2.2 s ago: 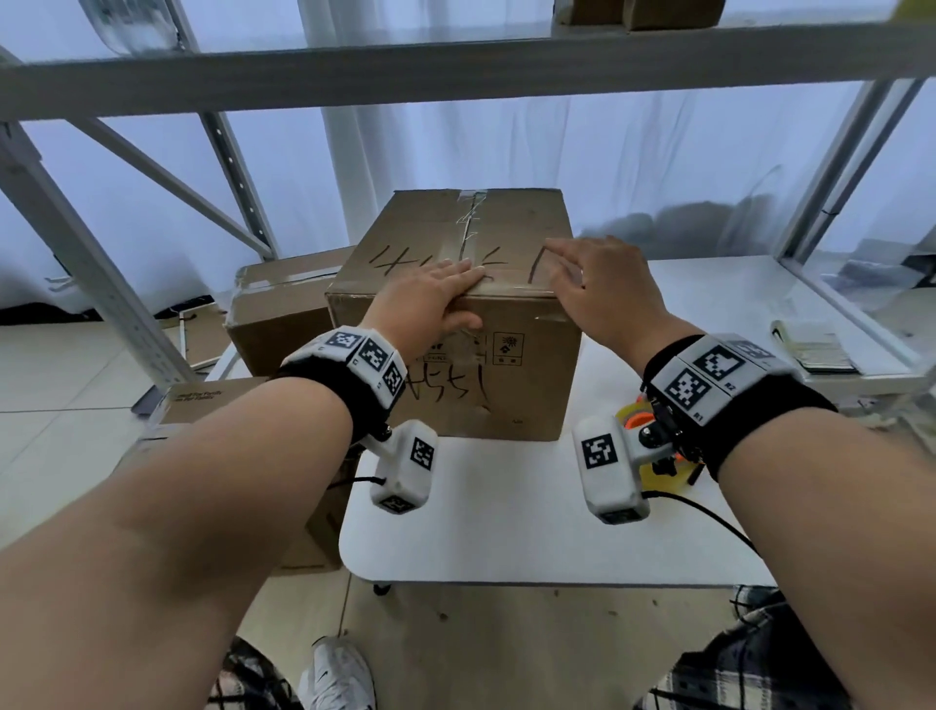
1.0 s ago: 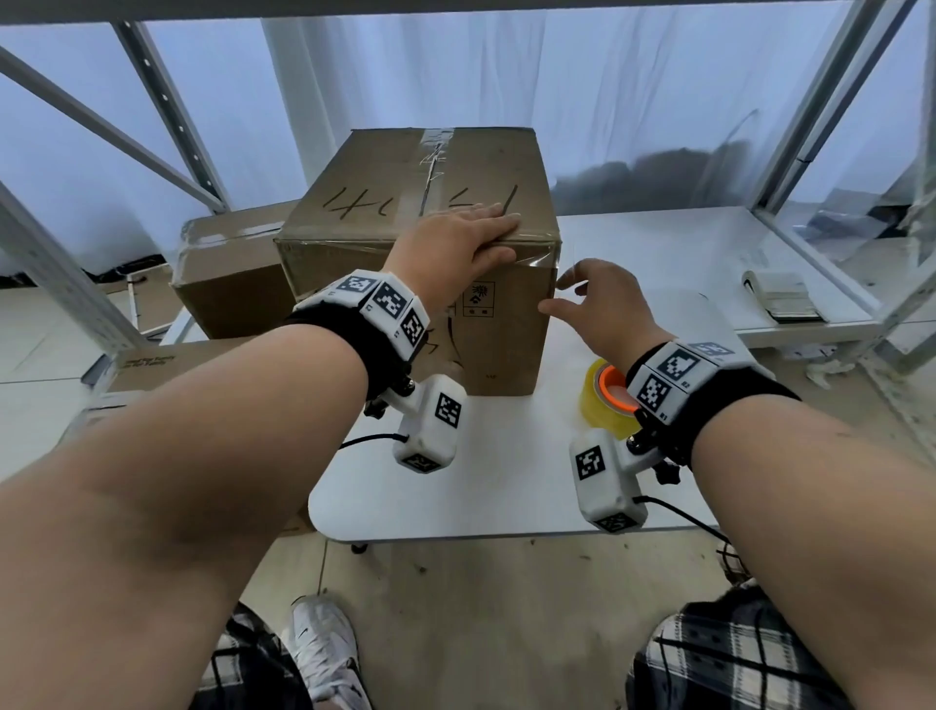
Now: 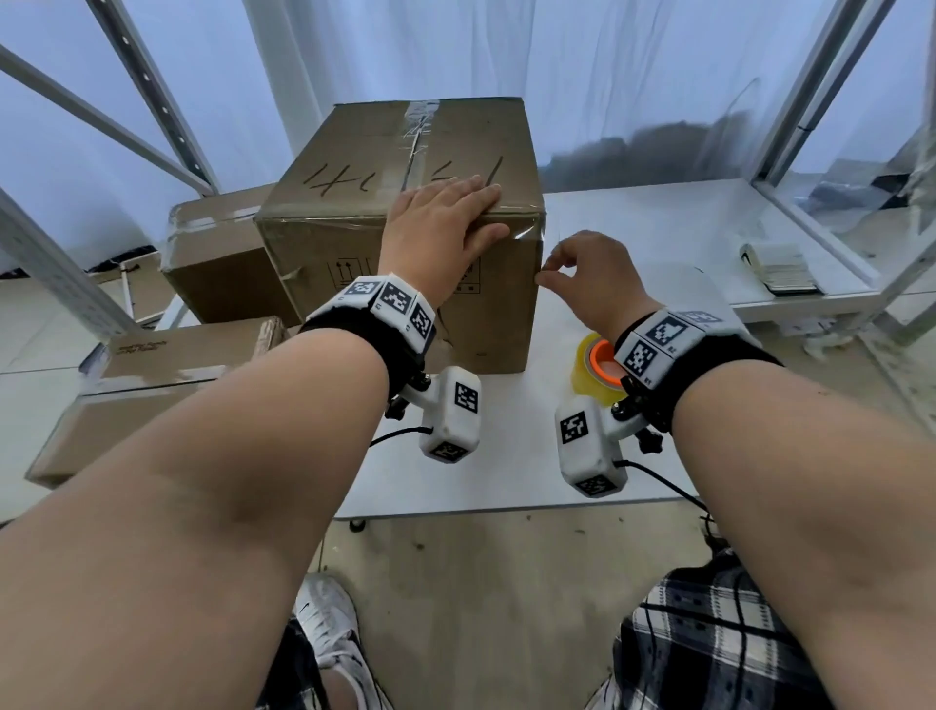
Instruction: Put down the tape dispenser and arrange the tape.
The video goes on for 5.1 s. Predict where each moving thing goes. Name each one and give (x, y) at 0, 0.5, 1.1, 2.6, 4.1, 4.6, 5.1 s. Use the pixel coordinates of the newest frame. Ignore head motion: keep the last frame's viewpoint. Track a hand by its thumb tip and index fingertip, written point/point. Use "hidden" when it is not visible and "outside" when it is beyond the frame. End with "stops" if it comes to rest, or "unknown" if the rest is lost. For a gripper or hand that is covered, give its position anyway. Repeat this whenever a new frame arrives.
left hand: (504, 225)/(494, 184) (511, 216)/(495, 193) (534, 215)/(547, 182) (542, 214)/(556, 202) (513, 209)/(527, 183) (520, 261)/(527, 187) (523, 273)/(525, 188)
right hand: (534, 268)/(543, 270) (621, 246)/(626, 233) (623, 249)/(633, 243) (589, 257)/(574, 237) (540, 231)/(551, 224) (513, 233)/(546, 224) (503, 234)/(545, 240)

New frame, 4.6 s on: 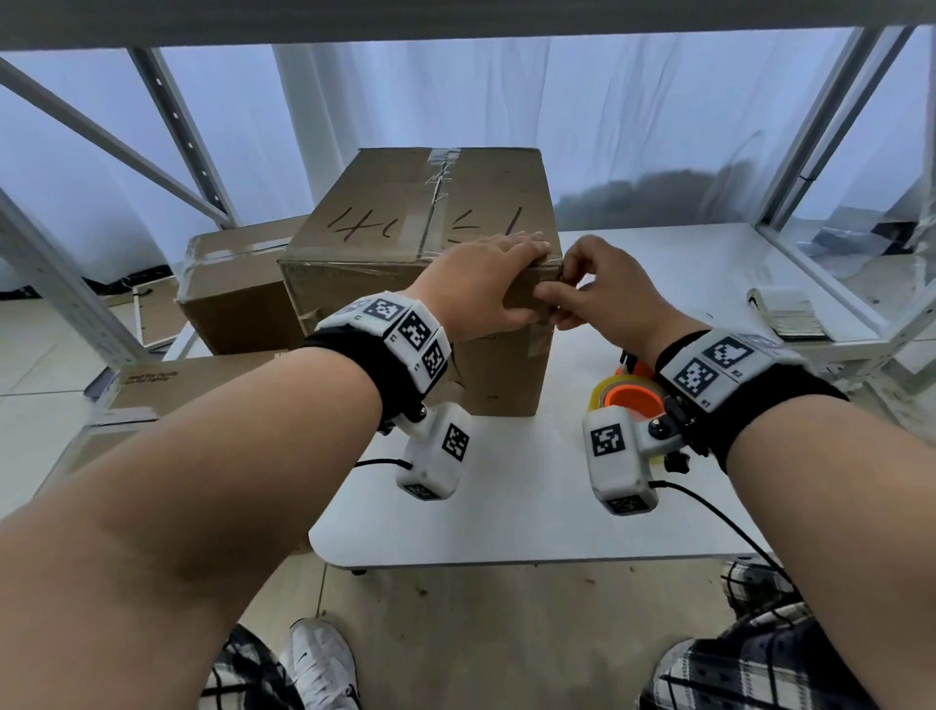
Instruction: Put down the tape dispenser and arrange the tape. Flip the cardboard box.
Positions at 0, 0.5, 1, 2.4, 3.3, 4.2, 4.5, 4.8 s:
large cardboard box with handwriting: (430, 271) (430, 271) (430, 271) (478, 292) (454, 293) (473, 292) (470, 287) (470, 283)
left hand: (540, 311)/(547, 239) (542, 323)/(545, 240) (523, 321)/(538, 239) (309, 304)/(372, 308) (370, 238)/(358, 226) (421, 232)/(445, 219) (401, 221)/(387, 208) (433, 243)/(396, 233)
right hand: (534, 284)/(566, 276) (523, 285)/(564, 291) (523, 330)/(547, 320) (444, 317)/(430, 247) (537, 239)/(547, 248) (557, 218)/(598, 184) (534, 224)/(568, 192) (512, 226)/(561, 212)

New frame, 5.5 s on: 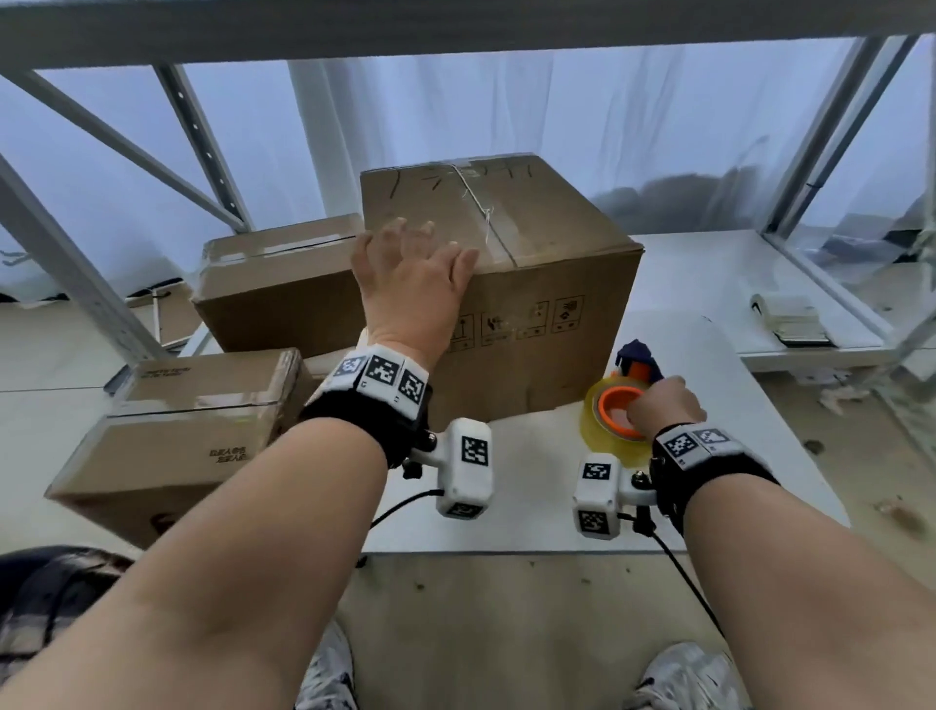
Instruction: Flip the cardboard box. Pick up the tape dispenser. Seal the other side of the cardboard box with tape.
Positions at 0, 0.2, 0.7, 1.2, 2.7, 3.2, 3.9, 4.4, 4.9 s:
orange and blue tape dispenser: (620, 403) (602, 409) (656, 401) (534, 307) (435, 291) (432, 295) (489, 247) (469, 239) (466, 251)
left hand: (467, 254)/(458, 262) (478, 277)/(464, 261) (468, 291)/(464, 250) (410, 145)/(473, 241) (390, 279)/(387, 278) (369, 278)/(371, 279) (348, 245)/(335, 260) (354, 255)/(340, 277) (371, 279)/(375, 311)
right hand: (633, 405)/(662, 399) (619, 416)/(647, 415) (648, 410)/(693, 393) (520, 336)/(583, 260) (467, 335)/(486, 238) (454, 325)/(467, 253) (474, 257)/(441, 192) (455, 242)/(429, 207) (458, 253)/(429, 215)

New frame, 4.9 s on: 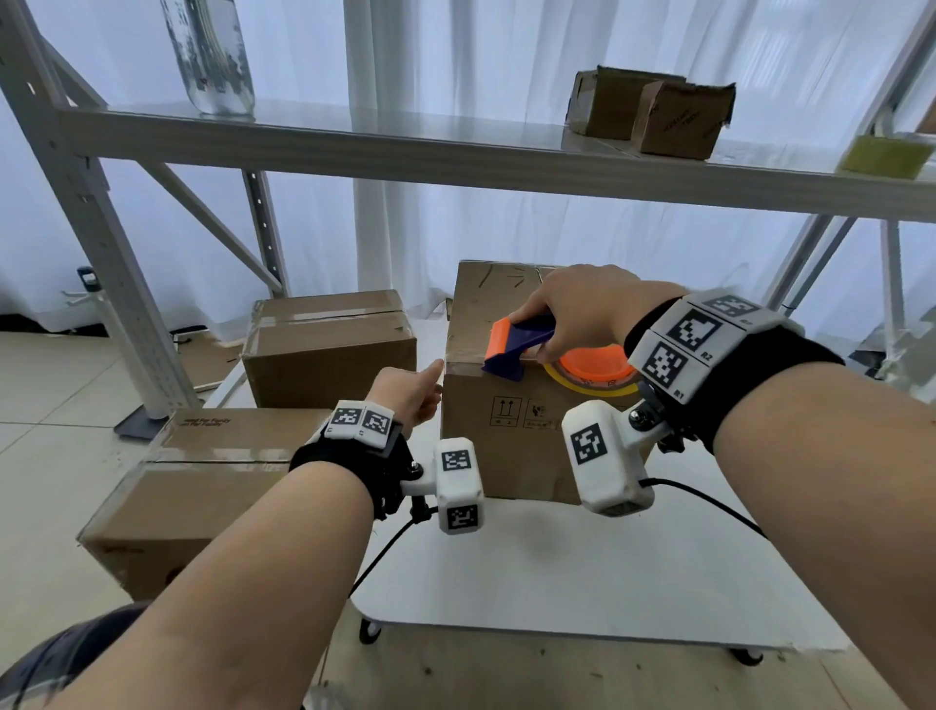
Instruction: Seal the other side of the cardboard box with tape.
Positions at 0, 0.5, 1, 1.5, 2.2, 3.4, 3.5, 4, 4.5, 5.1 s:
orange and blue tape dispenser: (556, 357) (557, 357) (559, 357) (561, 358) (560, 358) (618, 356) (612, 361) (614, 361) (616, 361) (696, 374)
left hand: (440, 361)/(440, 389) (418, 410)/(403, 413) (433, 380)/(445, 333) (467, 377)/(473, 351) (468, 364)/(476, 352) (462, 353)/(471, 333) (459, 355)/(468, 330) (547, 392)/(539, 338) (521, 375)/(531, 331) (529, 381)/(529, 333)
right hand: (532, 352)/(505, 317) (535, 353)/(507, 316) (536, 355)/(508, 316) (537, 356)/(507, 317) (536, 358)/(504, 318) (604, 350)/(565, 322) (599, 353)/(562, 325) (600, 353)/(563, 323) (598, 354)/(565, 322) (683, 370)/(638, 331)

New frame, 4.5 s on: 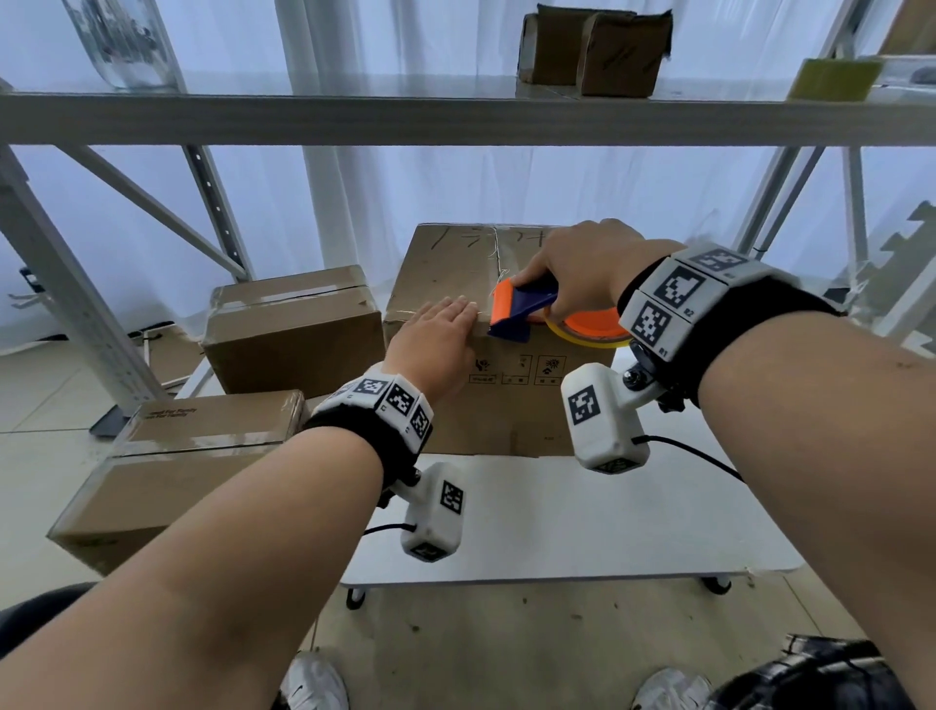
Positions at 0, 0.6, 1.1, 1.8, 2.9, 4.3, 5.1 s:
large cardboard box with handwriting: (491, 337) (491, 337) (491, 337) (453, 329) (466, 325) stops
orange and blue tape dispenser: (556, 312) (636, 318) (636, 320) (561, 322) (649, 323) (624, 358) (602, 384)
left hand: (467, 335)/(476, 290) (475, 341)/(473, 293) (556, 348)/(558, 296) (466, 340)/(485, 297) (513, 356)/(522, 295) (539, 361)/(556, 303) (527, 358)/(554, 304)
right hand: (536, 306)/(505, 277) (622, 315)/(578, 280) (623, 315)/(583, 279) (546, 322)/(513, 283) (643, 313)/(593, 281) (643, 350)/(624, 338) (609, 375)/(609, 366)

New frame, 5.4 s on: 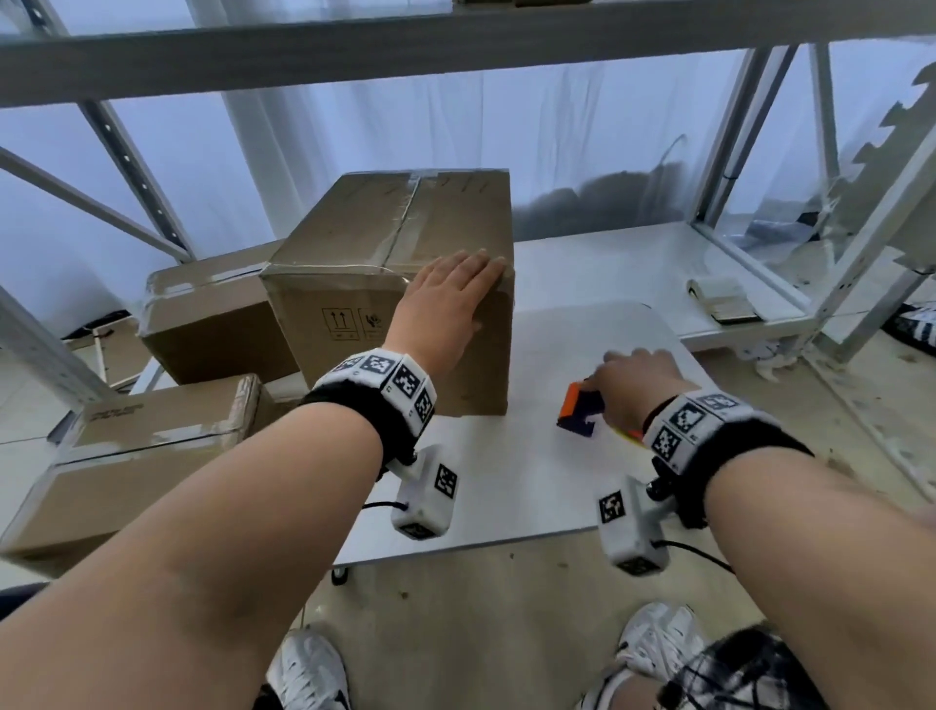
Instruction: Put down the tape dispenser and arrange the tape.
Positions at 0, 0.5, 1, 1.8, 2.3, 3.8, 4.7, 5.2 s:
orange and blue tape dispenser: (592, 410) (599, 341) (604, 386) hidden hidden (564, 359) stops
left hand: (477, 311)/(497, 246) (492, 305)/(510, 244) (513, 303)/(527, 245) (328, 264)/(342, 261) (330, 289)/(334, 259) (434, 269)/(433, 237) (473, 257)/(476, 233) (484, 265)/(485, 229)
right hand: (603, 407)/(583, 391) (591, 320)/(618, 302) (610, 369)/(621, 367) (328, 255)/(344, 289) (338, 288)/(336, 251) (472, 208)/(481, 197) (554, 214)/(545, 217) (507, 312)/(528, 281)

